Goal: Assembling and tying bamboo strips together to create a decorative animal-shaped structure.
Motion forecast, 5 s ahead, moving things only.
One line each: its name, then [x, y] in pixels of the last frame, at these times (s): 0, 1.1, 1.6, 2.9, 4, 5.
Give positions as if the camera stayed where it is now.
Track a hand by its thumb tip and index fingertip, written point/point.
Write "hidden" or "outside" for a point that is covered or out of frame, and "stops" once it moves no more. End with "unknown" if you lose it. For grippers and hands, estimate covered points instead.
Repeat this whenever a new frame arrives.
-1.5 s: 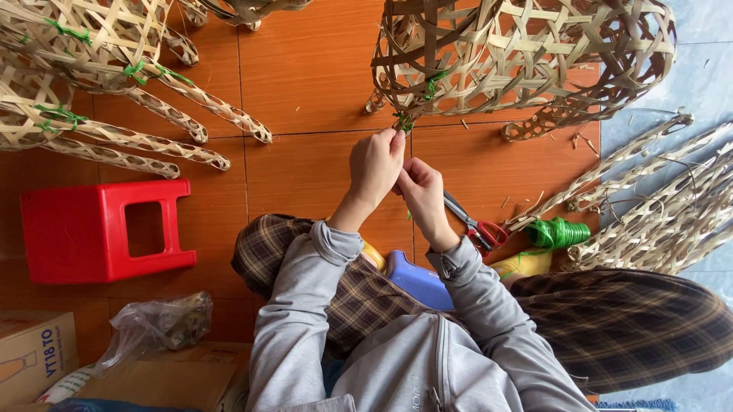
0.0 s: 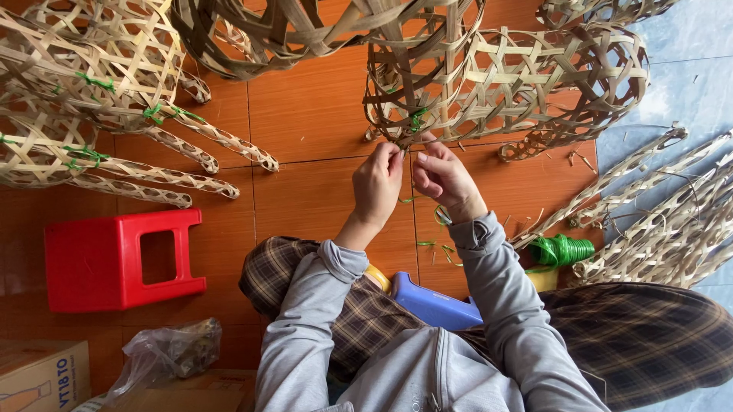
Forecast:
woven bamboo animal frame: [475, 80] [474, 84] [474, 81] [487, 120] [470, 119] [468, 124]
length of green plastic string: [410, 200] [421, 219] [412, 213] [473, 177] [456, 169] [432, 191]
left hand: [402, 150]/[395, 151] [416, 152]/[427, 137] [397, 169]/[393, 163] [425, 158]/[430, 151] [417, 154]/[411, 151] [418, 170]/[412, 177]
right hand: [423, 153]/[414, 134] [432, 155]/[434, 138] [445, 140]/[447, 141] [439, 159]/[438, 138] [425, 152]/[424, 146] [441, 152]/[453, 149]

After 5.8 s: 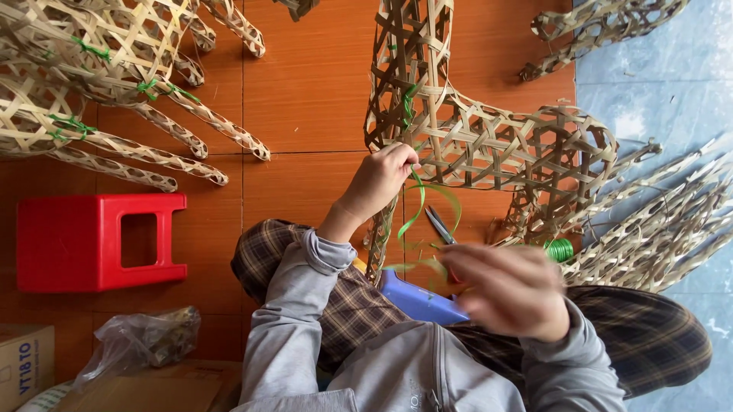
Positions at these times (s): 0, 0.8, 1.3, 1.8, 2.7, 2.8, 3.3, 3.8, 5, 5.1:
woven bamboo animal frame: [464, 135] [460, 135] [464, 132] [473, 128] [460, 104] [460, 109] [465, 113] [470, 114] [453, 87] [453, 87]
length of green plastic string: [417, 212] [415, 181] [406, 198] [400, 198] [420, 163] [420, 163] [420, 163] [420, 163] [420, 163] [425, 186]
left hand: [413, 164]/[410, 164] [411, 164]/[403, 164] [404, 157]/[404, 155] [409, 177]/[406, 176] [384, 139]/[389, 131] [383, 142]/[388, 129] [392, 146]/[382, 147] [401, 146]/[393, 141] [401, 147]/[417, 141] [416, 149]/[429, 151]
right hand: [455, 284]/[454, 256] [423, 173]/[417, 167] [422, 160]/[411, 147] [427, 147]/[429, 139] [466, 203]/[472, 203] [486, 198]/[490, 197] [506, 156]/[536, 133] [504, 158]/[524, 147] [447, 258]/[456, 239] [443, 259]/[455, 247]

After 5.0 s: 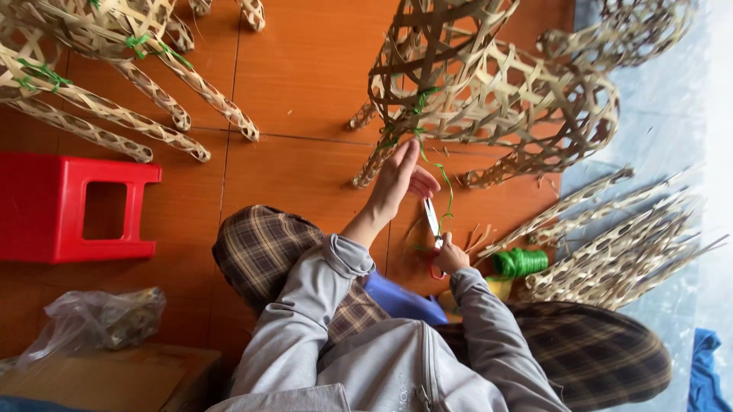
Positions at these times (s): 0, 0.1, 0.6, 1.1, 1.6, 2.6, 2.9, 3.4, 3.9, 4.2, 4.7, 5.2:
woven bamboo animal frame: [481, 89] [481, 89] [481, 89] [477, 89] [462, 99] [488, 108] [502, 99] [534, 93] [522, 92] [510, 89] [514, 68] [506, 79]
red-handled scissors: [436, 238] [440, 237] [539, 240] [492, 206] [455, 178] [419, 178] [432, 236] [412, 254] stops
length of green plastic string: [443, 177] [443, 184] [417, 195] [395, 207] [379, 216] [414, 218] [452, 275] stops
left hand: [413, 142]/[427, 138] [427, 145]/[438, 149] [424, 132]/[435, 137] [399, 150]/[400, 155] [373, 147]/[376, 131] [368, 146]/[375, 136] [394, 154]/[380, 120] [418, 187]/[417, 172] [432, 173]/[431, 150] [422, 163]/[422, 157] [418, 172]/[415, 139] [425, 160]/[414, 105]
right hand: [433, 258]/[444, 240] [430, 258]/[443, 248] [545, 248]/[556, 255] [493, 225]/[485, 210] [454, 192]/[448, 193] [418, 192]/[421, 189] [428, 250]/[427, 253] [418, 172]/[433, 154] [487, 194]/[483, 186] [480, 202]/[476, 201] [475, 188]/[480, 168] [723, 178]/outside

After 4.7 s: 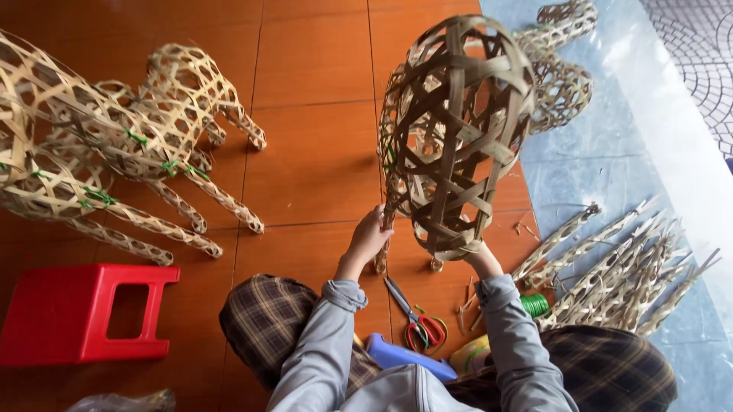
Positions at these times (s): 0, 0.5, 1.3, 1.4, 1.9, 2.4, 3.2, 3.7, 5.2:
woven bamboo animal frame: [441, 137] [433, 145] [430, 153] [432, 153] [406, 152] [406, 159] [443, 191] [412, 131] [345, 167]
length of green plastic string: [433, 322] [433, 322] [433, 322] [433, 322] [433, 322] [433, 322] [425, 298] [439, 255] [424, 204]
left hand: [393, 230]/[384, 203] [394, 219]/[374, 176] [394, 205]/[383, 169] [403, 208]/[376, 170] [417, 220]/[411, 209] [430, 178]/[427, 164] [435, 180]/[437, 184] [442, 179]/[449, 161] [390, 182]/[391, 177]
right hand: [445, 235]/[445, 218] [520, 178]/[528, 120] [451, 183]/[468, 111] [546, 208]/[591, 146] [417, 241]/[428, 217] [411, 233]/[415, 229] [434, 299]/[434, 299] [444, 243]/[441, 244] [437, 224]/[433, 212]

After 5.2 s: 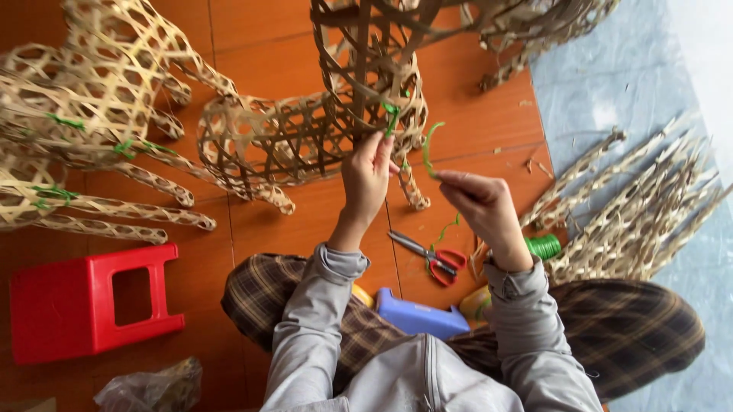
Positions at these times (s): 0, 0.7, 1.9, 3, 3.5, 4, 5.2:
length of green plastic string: [433, 169] [434, 143] [442, 154] [414, 156] [454, 224] [453, 221] hidden
left hand: [391, 141]/[392, 133] [389, 146]/[392, 143] [390, 150]/[393, 147] [396, 153]/[399, 150] [394, 154]/[400, 139] [387, 145]/[387, 133] [409, 153]/[399, 160]
right hand: [448, 184]/[443, 171] [450, 151]/[448, 137] [456, 154]/[449, 153] [413, 166]/[415, 152] [414, 146]/[408, 139] [416, 149]/[404, 136] [421, 134]/[426, 135]

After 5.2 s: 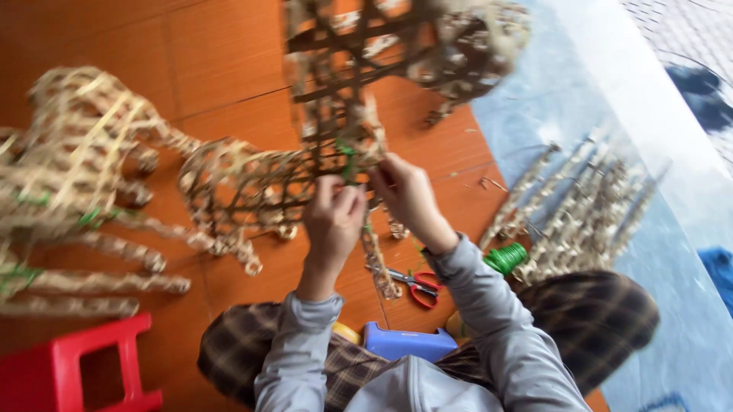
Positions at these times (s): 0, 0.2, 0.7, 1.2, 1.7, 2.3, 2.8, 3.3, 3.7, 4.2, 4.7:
woven bamboo animal frame: [304, 172] [305, 155] [311, 102] [317, 104] [311, 111] [309, 110] [319, 107] [311, 130] [315, 164] [303, 175] [298, 178]
length of green plastic string: hidden hidden [350, 175] [359, 217] [365, 218] [358, 222] [358, 242] [359, 238] [386, 206] [421, 208] [432, 231]
left hand: [363, 189]/[354, 197] [359, 183]/[351, 190] [349, 179]/[332, 175] [330, 176]/[321, 178] [341, 175]/[326, 183] [329, 181]/[316, 188] [347, 180]/[341, 183] [342, 194]/[332, 193] [356, 194]/[362, 188] [350, 192]/[351, 181] [343, 193]/[337, 179]
right hand: [370, 171]/[375, 171] [372, 170]/[376, 166] [358, 214]/[362, 206] [357, 185]/[354, 168] [341, 191]/[340, 177] [354, 182]/[353, 162] [371, 170]/[370, 158] [352, 191]/[353, 178] [365, 221]/[367, 214] [358, 196]/[354, 189] [355, 196]/[352, 195]

